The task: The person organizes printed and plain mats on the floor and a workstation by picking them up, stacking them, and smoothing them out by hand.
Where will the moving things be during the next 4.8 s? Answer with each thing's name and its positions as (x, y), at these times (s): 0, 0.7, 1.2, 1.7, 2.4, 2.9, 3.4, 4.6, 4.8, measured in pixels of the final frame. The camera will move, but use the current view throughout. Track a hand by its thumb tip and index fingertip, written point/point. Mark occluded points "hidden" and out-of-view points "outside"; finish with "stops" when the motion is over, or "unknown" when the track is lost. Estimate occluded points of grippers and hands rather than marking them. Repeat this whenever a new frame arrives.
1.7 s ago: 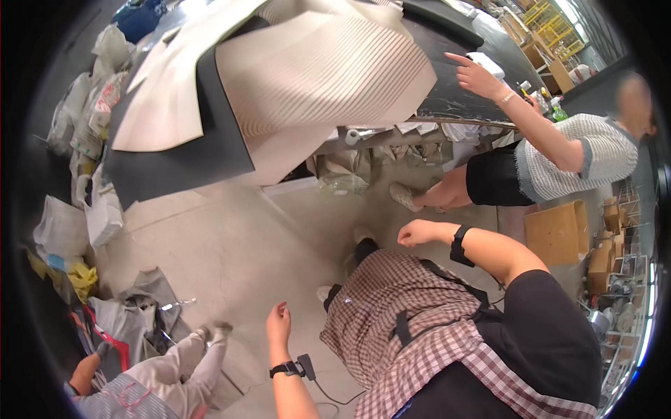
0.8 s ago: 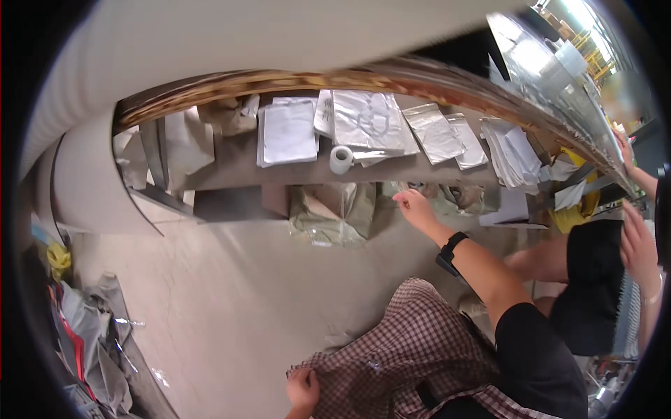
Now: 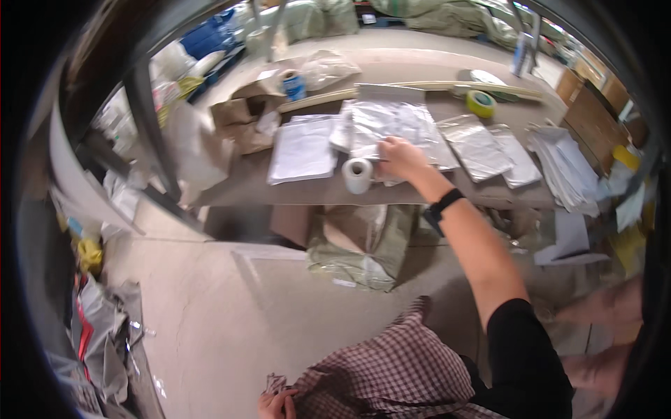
white paper sheet with handwriting: (304, 150) (305, 148) (340, 112) (606, 213) hidden hidden hidden hidden hidden
left hand: (289, 395)/(294, 391) (289, 389)/(289, 384) (298, 412)/(299, 412) outside unknown
right hand: (383, 157)/(385, 146) (345, 148)/(342, 132) (375, 92)/(376, 91) unknown

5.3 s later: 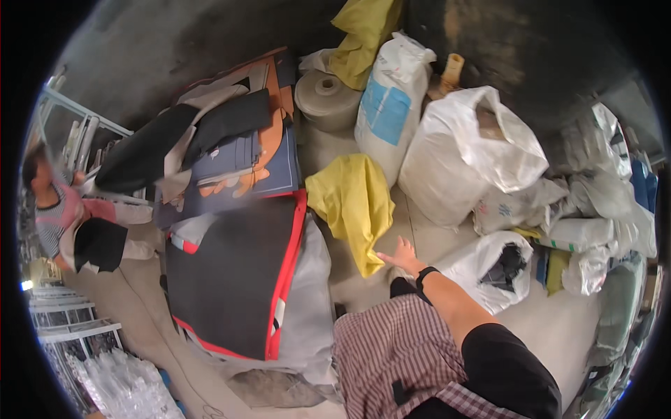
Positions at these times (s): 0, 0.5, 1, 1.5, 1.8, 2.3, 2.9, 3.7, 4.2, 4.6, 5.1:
yellow woven sack: (353, 204) (351, 195) (521, 202) (559, 191) (570, 172) (514, 96) stops
left hand: (333, 416)/(339, 416) (315, 404)/(319, 403) (308, 342)/(312, 341) (299, 345)/(304, 342) (300, 342)/(305, 340) (311, 344)/(316, 343) (238, 241)/(243, 243) (252, 148)/(257, 150) (235, 151)/(235, 157) (228, 150)/(233, 157) (217, 134)/(222, 148)
right hand: (377, 252)/(397, 234) (384, 222)/(385, 226) (514, 233)/(509, 234) (586, 212)/(586, 220) (592, 171)/(594, 167) (499, 233)/(500, 234) (342, 83)/(342, 87) (258, 63)/(256, 66) (268, 57)/(266, 60) (261, 81)/(264, 82) (237, 101)/(247, 101)

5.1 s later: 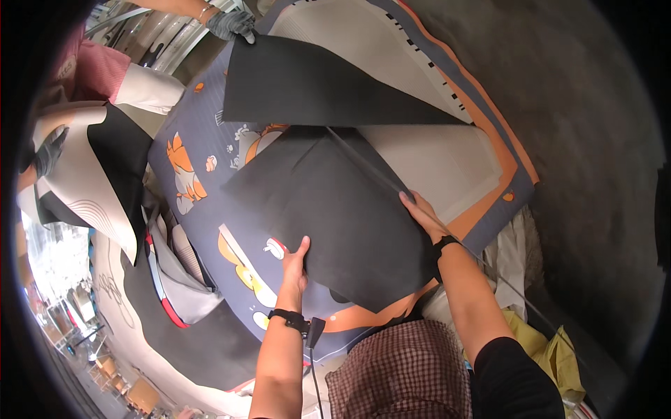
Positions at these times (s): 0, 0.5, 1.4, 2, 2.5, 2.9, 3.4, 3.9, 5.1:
stack of black-backed cartoon mats: (341, 215) (343, 220) (350, 226) (343, 229) (328, 237) (328, 237) (328, 237) hidden (350, 238)
left hand: (307, 235)/(298, 240) (308, 242)/(316, 241) (308, 257)/(298, 252) (331, 330)/(329, 322) outside outside outside outside (312, 263)/(325, 255)
right hand: (403, 191)/(414, 191) (413, 195)/(404, 208) (446, 221)/(459, 212) (436, 254)/(438, 242) (428, 415)/(444, 400) outside/(451, 411) outside outside (456, 123)/(454, 99)

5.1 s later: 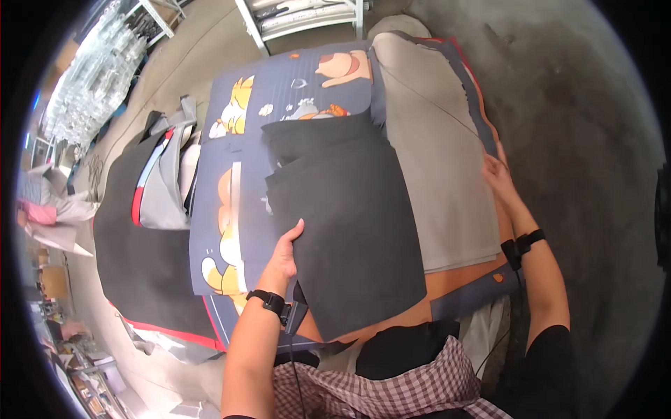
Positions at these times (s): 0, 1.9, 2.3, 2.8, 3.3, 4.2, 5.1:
stack of black-backed cartoon mats: (346, 225) (342, 240) (248, 290) stops
blue-gray cat chef mat: hidden (344, 200) (348, 197) (350, 194) (350, 188) (350, 188) (346, 180)
left hand: (302, 219)/(316, 224) (282, 271)/(265, 263) (298, 256)/(267, 257) (301, 255)/(265, 258) (299, 264)/(266, 257) (280, 298)/(283, 289) (284, 312)/(287, 301)
right hand: (482, 165)/(486, 153) (474, 200)/(482, 169) (457, 298)/(462, 292) (378, 207)/(375, 186) (459, 266)/(450, 279) (428, 258)/(430, 261) (280, 239)/(264, 226)

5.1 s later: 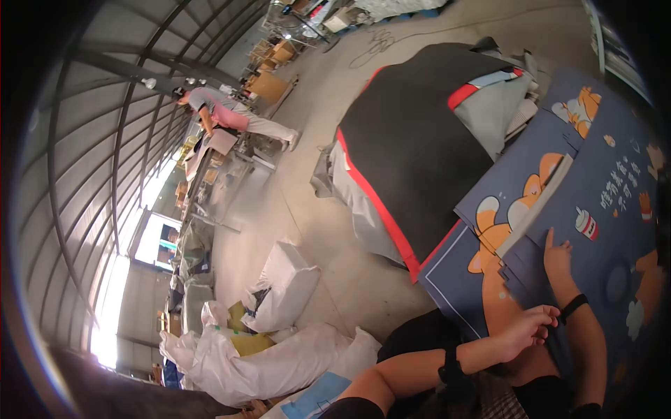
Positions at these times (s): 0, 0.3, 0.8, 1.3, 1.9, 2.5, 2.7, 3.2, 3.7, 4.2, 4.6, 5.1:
blue-gray cat chef mat: (619, 262) (623, 257) (620, 271) (620, 278) (626, 273) hidden hidden hidden hidden hidden hidden hidden
blue-gray cat chef mat: hidden hidden hidden (551, 240) (551, 240) (611, 247) (617, 248) (635, 256) (623, 257) (620, 253) (628, 253) (600, 292)
left hand: (549, 316)/(556, 311) (545, 309)/(550, 303) (569, 329)/(574, 325) (569, 341)/(574, 339) (551, 313)/(554, 307) (533, 267)/(531, 269) (545, 260)/(544, 265) (561, 308)/(592, 280) (545, 266)/(547, 268) (542, 263)/(545, 268) (551, 273)/(548, 269) (496, 335)/(497, 334)
right hand: (555, 250)/(556, 228) (564, 249)/(563, 227) (561, 266)/(565, 250) (557, 280)/(576, 257) (578, 282)/(601, 268) unknown

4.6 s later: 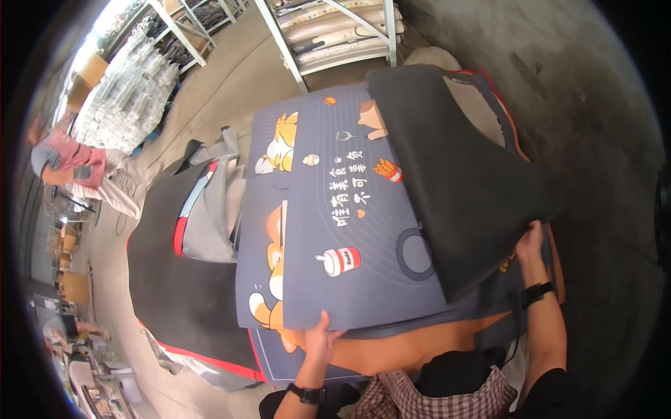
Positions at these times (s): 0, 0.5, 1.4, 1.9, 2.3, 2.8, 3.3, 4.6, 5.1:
blue-gray cat chef mat: (461, 183) (481, 197) (512, 227) (526, 225) (524, 230) (522, 237) (519, 246) (500, 258) (410, 269)
blue-gray cat chef mat: (383, 225) (395, 263) (400, 261) (411, 258) (311, 259) (323, 268) (328, 270) (313, 259) (289, 256)
left hand: (328, 312)/(328, 306) (353, 368)/(356, 364) (354, 367)/(360, 364) (322, 340)/(321, 334) (167, 319)/(172, 318) (323, 336)/(326, 338) (351, 339)/(354, 335) (274, 332)/(272, 330) (301, 341)/(321, 329)
right hand: (531, 217)/(527, 211) (574, 218)/(570, 213) (598, 272)/(593, 264) (624, 197)/(616, 196) unknown

